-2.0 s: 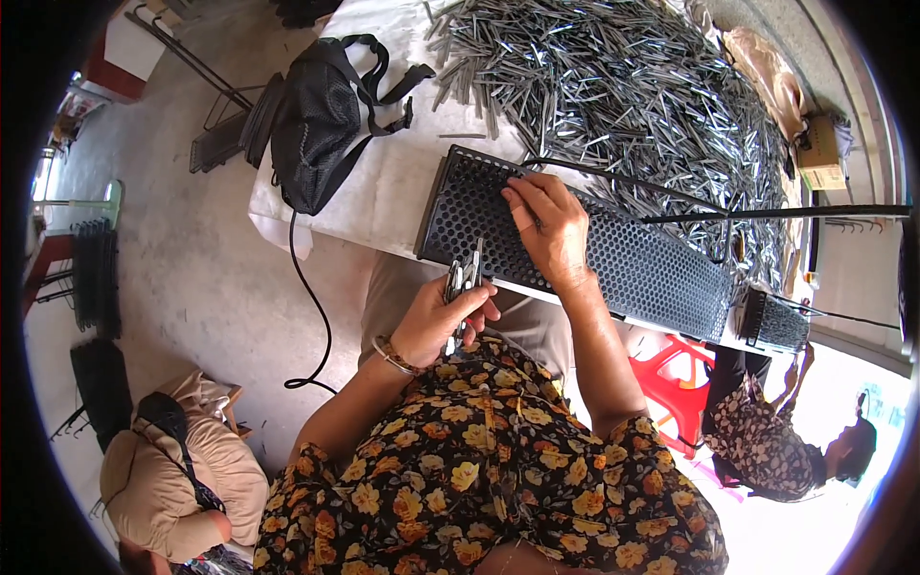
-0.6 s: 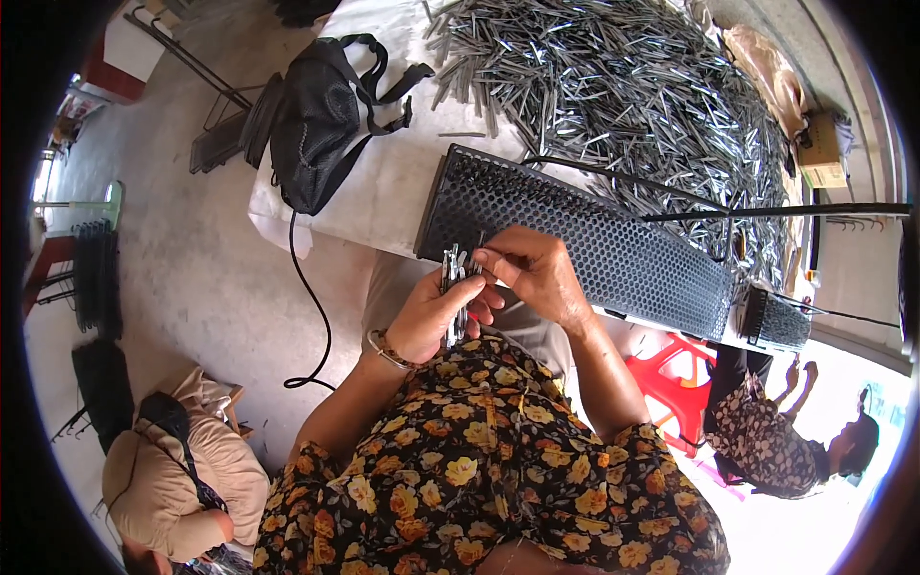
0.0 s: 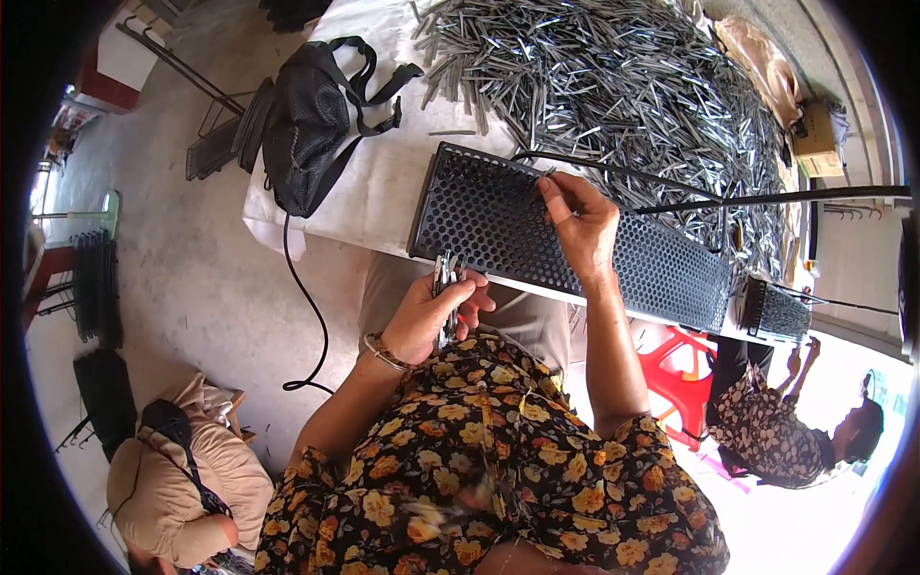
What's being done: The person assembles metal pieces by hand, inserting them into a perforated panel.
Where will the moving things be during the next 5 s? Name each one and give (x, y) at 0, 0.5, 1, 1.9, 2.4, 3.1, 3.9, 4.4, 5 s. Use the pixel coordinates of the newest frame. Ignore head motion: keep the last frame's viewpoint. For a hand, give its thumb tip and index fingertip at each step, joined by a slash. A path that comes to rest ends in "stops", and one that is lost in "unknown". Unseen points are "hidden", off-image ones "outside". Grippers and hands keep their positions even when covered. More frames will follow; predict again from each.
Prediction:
bundle of thin metal strips: (446, 295) (448, 293) (450, 298) (448, 297) (457, 295) (436, 286) (432, 282) (437, 276) (424, 280)
thin metal strip: hidden hidden hidden hidden hidden hidden hidden (455, 264) (476, 188)
left hand: (469, 282)/(484, 285) (473, 290)/(483, 288) (475, 296)/(488, 299) (472, 297)/(485, 295) (478, 294)/(489, 294) (459, 281)/(475, 281) (454, 275)/(473, 282) (460, 279)/(477, 275) (444, 272)/(462, 273)
right hand: (544, 185)/(548, 180) (544, 191)/(551, 179) (532, 198)/(538, 188) (531, 201)/(536, 187) (529, 193)/(534, 181) (463, 248)/(465, 250) (449, 182)/(456, 169) (459, 242)/(457, 246) (504, 152)/(500, 159)

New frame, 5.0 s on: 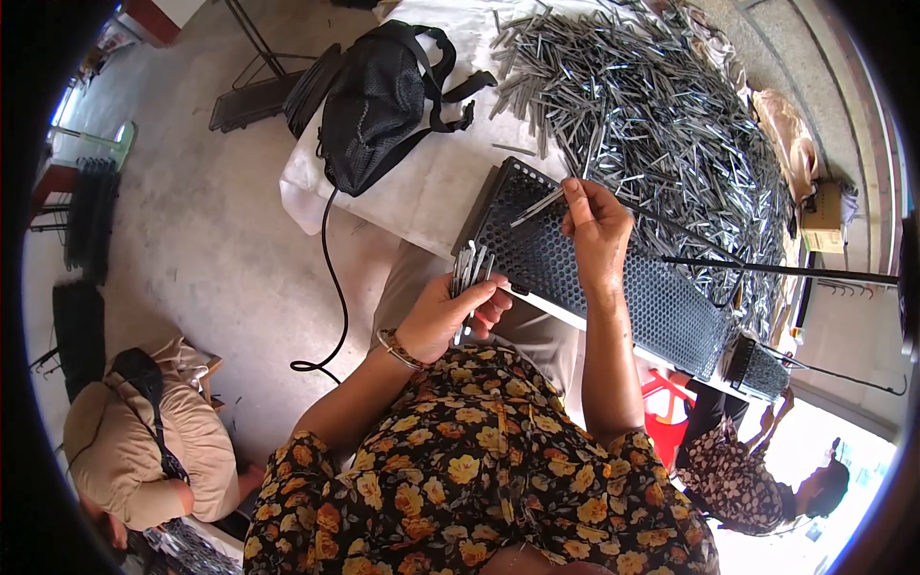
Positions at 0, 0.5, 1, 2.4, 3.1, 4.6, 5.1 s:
bundle of thin metal strips: (469, 285) (470, 275) (469, 275) (460, 277) (449, 272) (481, 287) (483, 292)
thin metal strip: (536, 208) (512, 258) (507, 251) hidden hidden hidden hidden
thin metal strip: hidden hidden hidden hidden hidden (533, 246) (544, 208)
left hand: (493, 281)/(505, 285) (491, 274)/(504, 278) (490, 273)/(502, 289) (479, 272)/(491, 285) (467, 264)/(476, 282) (501, 288)/(515, 290) (502, 295)/(515, 298)
right hand: (572, 182)/(563, 187) (528, 229)/(524, 231) (523, 237)/(519, 230) (524, 197)/(529, 184) (505, 249)/(492, 242) (543, 226)/(538, 223) (556, 196)/(557, 188)

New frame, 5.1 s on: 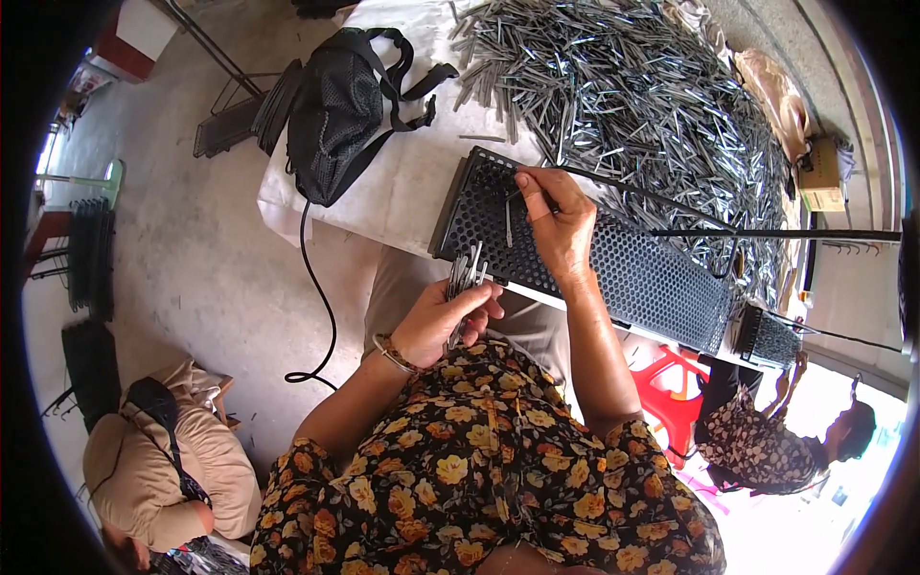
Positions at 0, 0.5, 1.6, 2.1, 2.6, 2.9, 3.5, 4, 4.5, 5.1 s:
bundle of thin metal strips: (463, 287) (465, 290) (458, 288) (450, 284) (452, 282) (445, 288) (437, 277) (421, 282) (448, 270) (463, 282)
thin metal strip: (509, 223) (509, 223) (509, 223) (495, 255) (521, 207) hidden hidden hidden hidden hidden
left hand: (482, 288)/(497, 290) (486, 290)/(499, 299) (476, 289)/(492, 288) (468, 282)/(485, 286) (470, 280)/(482, 290) (453, 264)/(474, 284) (460, 280)/(462, 294) (437, 293)/(444, 296) (465, 277)/(474, 287) (483, 283)/(494, 293)
right hand: (525, 181)/(525, 172) (489, 174)/(489, 163) (517, 249)/(518, 223) (515, 298)/(509, 273) (545, 220)/(547, 209) (532, 203)/(532, 193) (507, 204)/(509, 186) (466, 252)/(472, 222) (513, 220)/(520, 207) (525, 196)/(535, 182)

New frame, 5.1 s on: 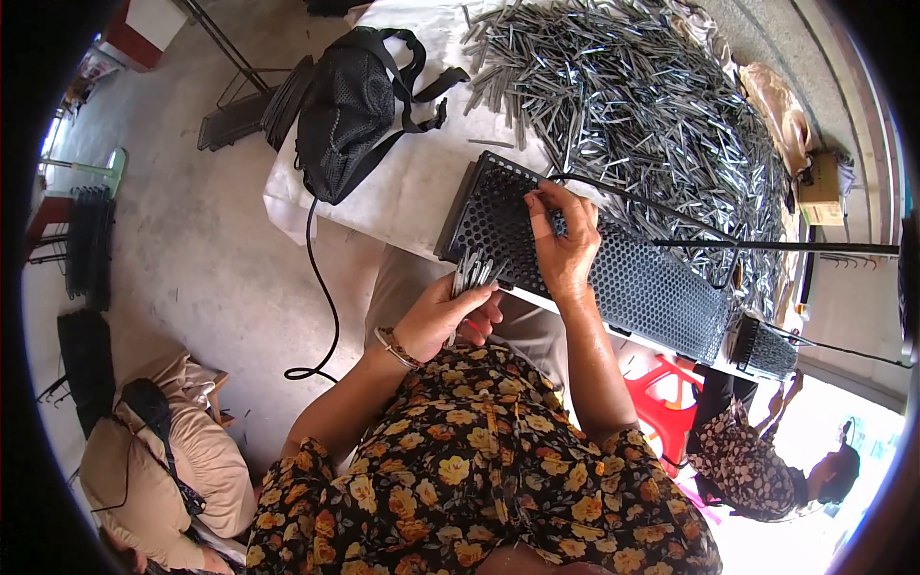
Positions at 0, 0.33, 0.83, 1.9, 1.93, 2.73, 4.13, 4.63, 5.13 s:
thin metal strip: hidden hidden hidden hidden hidden hidden (484, 264) (500, 249) hidden
right hand: (533, 202)/(544, 188) (529, 209)/(537, 195) (552, 219)/(554, 205) (558, 217)/(562, 206) (560, 212)/(566, 200) (503, 250)/(500, 244) (492, 202)/(494, 189) (515, 228)/(512, 224) (514, 211)/(519, 194)

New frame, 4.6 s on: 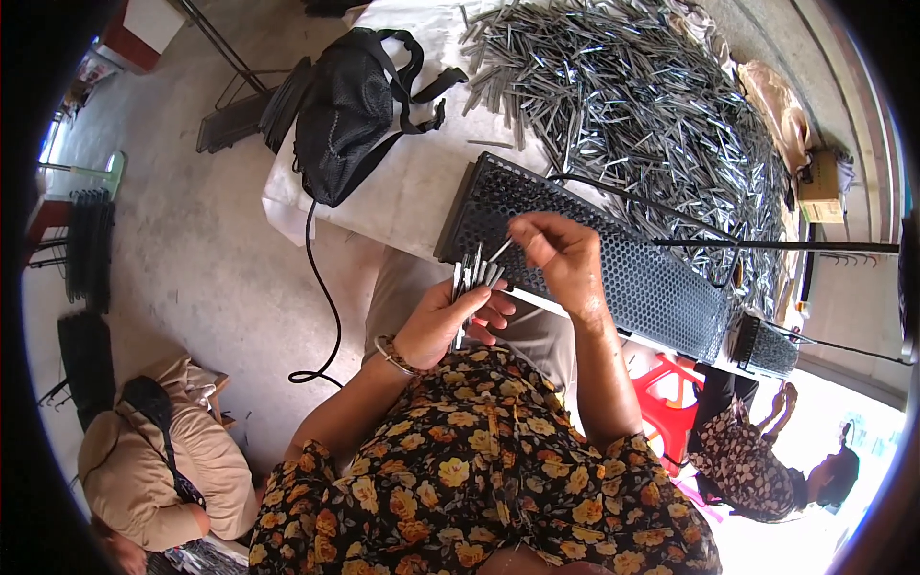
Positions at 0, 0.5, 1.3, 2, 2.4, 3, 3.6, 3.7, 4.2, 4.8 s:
right hand: (514, 229)/(512, 225) (514, 212)/(519, 195) (533, 220)/(529, 213) (521, 216)/(525, 198) (504, 268)/(501, 262) (551, 210)/(552, 197) (533, 220)/(536, 205) (529, 222)/(533, 207) (541, 236)/(533, 219) (547, 210)/(540, 196)

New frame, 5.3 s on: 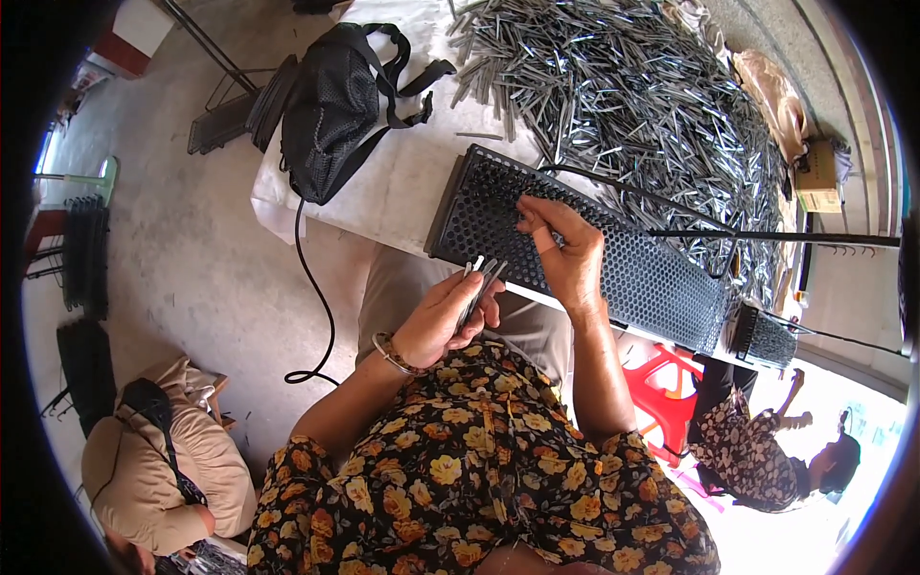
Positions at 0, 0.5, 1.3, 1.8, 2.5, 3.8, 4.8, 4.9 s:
long black perforated panel: (585, 249) (585, 249) (585, 249) (585, 249) (588, 253) (588, 264) (609, 257) (609, 257)
bundle of thin metal strips: (479, 287) (473, 280) (460, 294) (385, 211) (424, 170) (400, 156) (510, 291) (509, 294)
left hand: (473, 273)/(500, 292) (487, 290)/(502, 286) (475, 296)/(491, 300) (400, 210)/(418, 212) (433, 168)/(446, 165) (411, 160)/(421, 151) (528, 293)/(536, 312) (530, 293)/(538, 311)
right hand: (532, 216)/(525, 198) (497, 258)/(494, 247) (490, 192)/(492, 179) (477, 199)/(482, 185) (553, 213)/(554, 202) (720, 339)/(712, 322) (535, 265)/(522, 268) (535, 269)/(525, 273)

